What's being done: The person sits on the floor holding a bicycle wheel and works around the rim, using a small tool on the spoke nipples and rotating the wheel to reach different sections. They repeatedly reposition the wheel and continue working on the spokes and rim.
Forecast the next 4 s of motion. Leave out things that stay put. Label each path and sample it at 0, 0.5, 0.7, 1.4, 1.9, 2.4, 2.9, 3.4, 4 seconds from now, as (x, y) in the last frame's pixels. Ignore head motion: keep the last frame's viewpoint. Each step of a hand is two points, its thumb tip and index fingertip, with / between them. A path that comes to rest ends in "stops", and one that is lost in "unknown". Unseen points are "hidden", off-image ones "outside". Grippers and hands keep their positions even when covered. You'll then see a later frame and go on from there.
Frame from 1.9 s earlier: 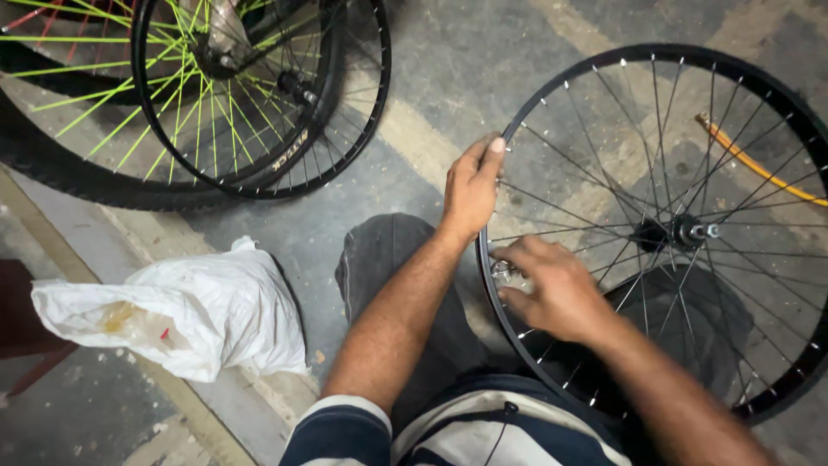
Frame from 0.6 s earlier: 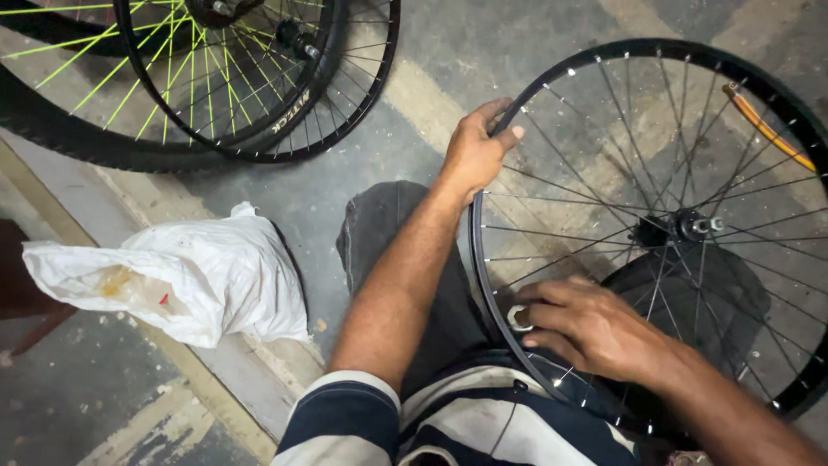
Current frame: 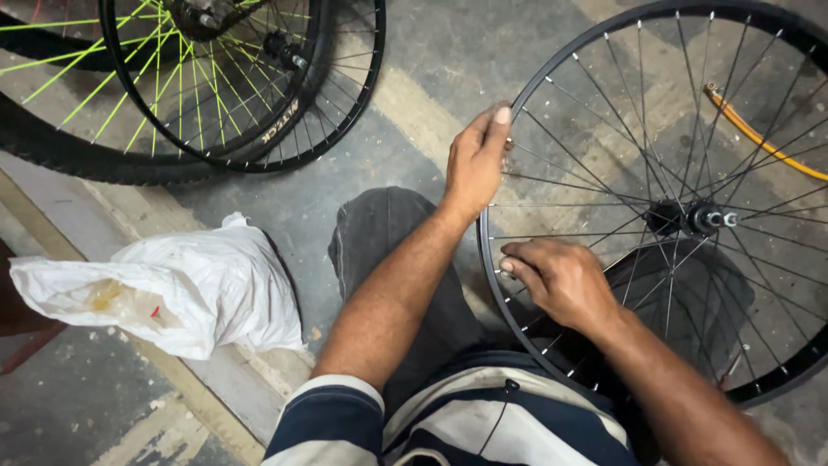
right hand: (505, 265)/(506, 252) (517, 281)/(517, 270) (508, 286)/(505, 249) (512, 285)/(507, 254) (514, 305)/(518, 279) (514, 298)/(499, 262) (511, 292)/(519, 275) (506, 293)/(502, 257) (511, 287)/(501, 247)

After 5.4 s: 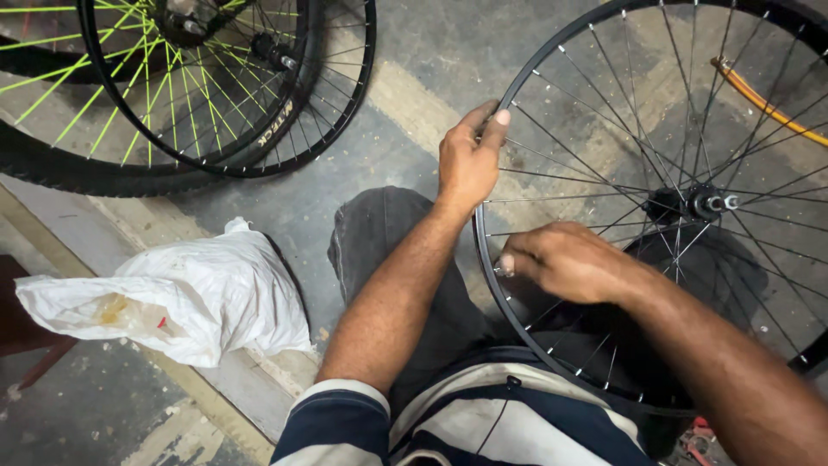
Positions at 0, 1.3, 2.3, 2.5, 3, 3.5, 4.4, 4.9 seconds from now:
round silver spoke wrench: (505, 265) (506, 247) (511, 251) (508, 256) (506, 250) (511, 271) (505, 261) (506, 263)
left hand: (506, 113)/(496, 101) (498, 107)/(508, 116) (500, 101)/(510, 113) (499, 102)/(508, 117) (500, 100)/(506, 108) (509, 104)/(512, 110) (488, 102)/(506, 112) (489, 99)/(508, 113)
right hand: (507, 266)/(511, 263) (500, 257)/(503, 240) (512, 267)/(513, 232) (506, 276)/(499, 247) (503, 273)/(509, 247) (513, 283)/(516, 271) (502, 262)/(503, 250) (513, 280)/(503, 238)

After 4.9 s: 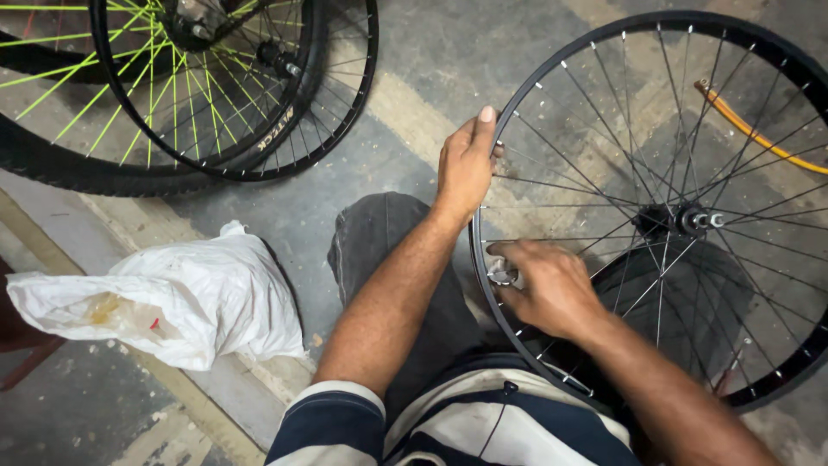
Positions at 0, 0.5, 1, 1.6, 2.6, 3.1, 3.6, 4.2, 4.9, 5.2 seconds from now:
left hand: (487, 113)/(504, 126) (493, 112)/(502, 120) (494, 113)/(503, 120) (498, 115)/(503, 120) (513, 127)/(501, 107) (488, 116)/(503, 116) (487, 116)/(500, 120) (488, 116)/(497, 120) stops
right hand: (507, 289)/(498, 248) (503, 290)/(495, 251) (509, 289)/(511, 265) (506, 297)/(508, 280) (509, 321)/(516, 311) (500, 276)/(499, 259) (506, 279)/(503, 243) (495, 280)/(504, 254) (493, 281)/(500, 251) (503, 283)/(496, 246)

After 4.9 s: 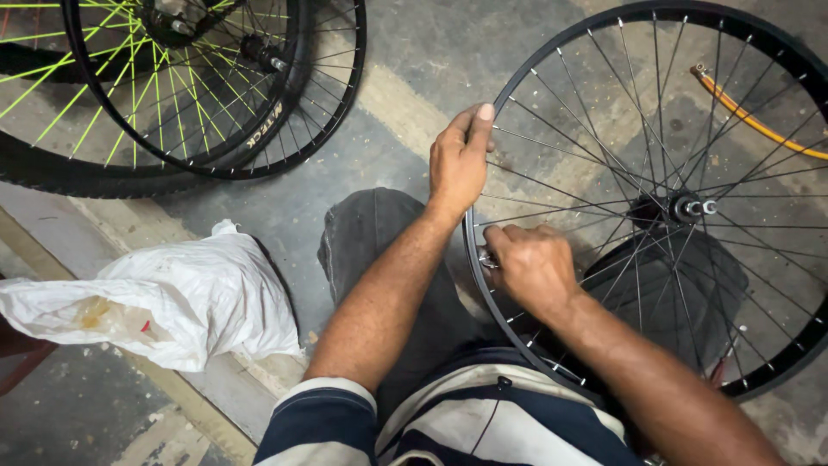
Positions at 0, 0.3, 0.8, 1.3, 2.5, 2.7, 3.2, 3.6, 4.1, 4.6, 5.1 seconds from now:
left hand: (487, 110)/(487, 110) (485, 108)/(492, 110) (469, 103)/(489, 108) (458, 103)/(486, 109) (509, 128)/(497, 106) stops
right hand: (488, 274)/(495, 244) (498, 276)/(490, 239) (495, 274)/(503, 250) (489, 272)/(477, 230) (500, 273)/(501, 252) (494, 253)/(499, 247) (498, 275)/(506, 252) (502, 276)/(498, 249) (501, 273)/(491, 257) (497, 275)/(503, 253) (496, 274)/(520, 251)

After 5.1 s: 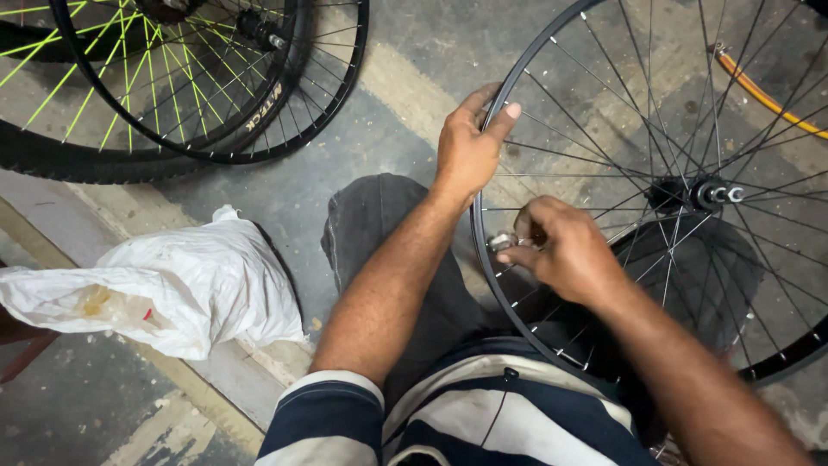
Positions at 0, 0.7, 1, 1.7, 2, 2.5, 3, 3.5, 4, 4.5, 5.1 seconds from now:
black spoked bicycle wheel: (684, 194) (691, 193) (688, 195) (684, 192) (686, 189) (683, 190) (656, 184) (676, 164) outside (750, 147) (667, 201)
round silver spoke wrench: (502, 242) (505, 241) (505, 243) (503, 242) (507, 236) (505, 236) (536, 205) (719, 129) outside (812, 217) (698, 231)
left hand: (516, 109)/(500, 86) (521, 108)/(506, 86) (523, 106)/(507, 84) (517, 102)/(500, 79) (519, 105)/(503, 83) (515, 104)/(504, 83) (489, 98)/(487, 89) (505, 79)/(493, 36) (511, 6)/(536, 15) (501, 97)/(498, 63) (471, 149)/(472, 123)
right hand: (502, 260)/(527, 238) (506, 269)/(507, 253) (501, 263)/(500, 229) (508, 247)/(506, 217) (506, 258)/(496, 226) (500, 262)/(504, 245) (534, 227)/(545, 208) (756, 111)/(732, 118) outside outside (798, 320)/(775, 315)

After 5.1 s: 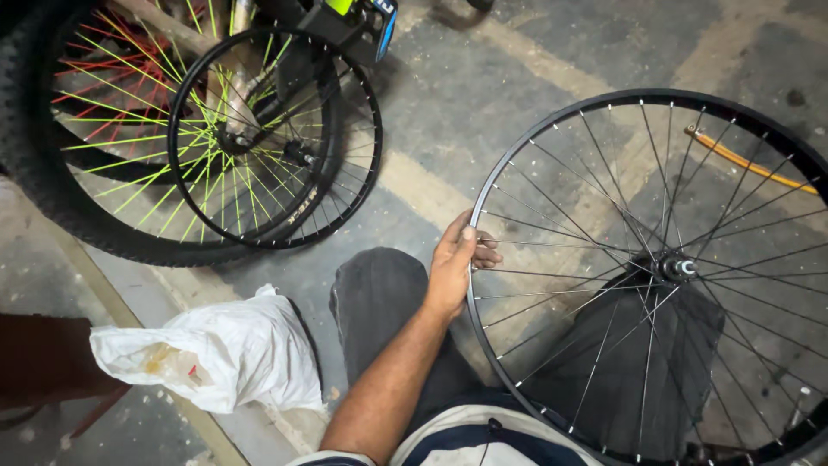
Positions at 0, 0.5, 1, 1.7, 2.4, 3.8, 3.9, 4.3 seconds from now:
black spoked bicycle wheel: (662, 269) (672, 273) (687, 281) stops
round silver spoke wrench: (692, 296) (594, 309) (636, 345) (516, 317) (523, 323) hidden hidden (509, 325)
left hand: (470, 232)/(474, 211) (457, 213)/(485, 213) (532, 172)/(527, 173) (523, 177)/(529, 188) (521, 179)/(526, 198) (506, 180)/(522, 200) (509, 177)/(523, 202) (505, 179)/(518, 206)
right hand: outside/(827, 390) (584, 323)/(605, 314) (623, 361)/(639, 343) (515, 321)/(517, 311) (525, 338)/(521, 307) (512, 335)/(516, 319) (519, 344)/(519, 329) (511, 343)/(505, 320)

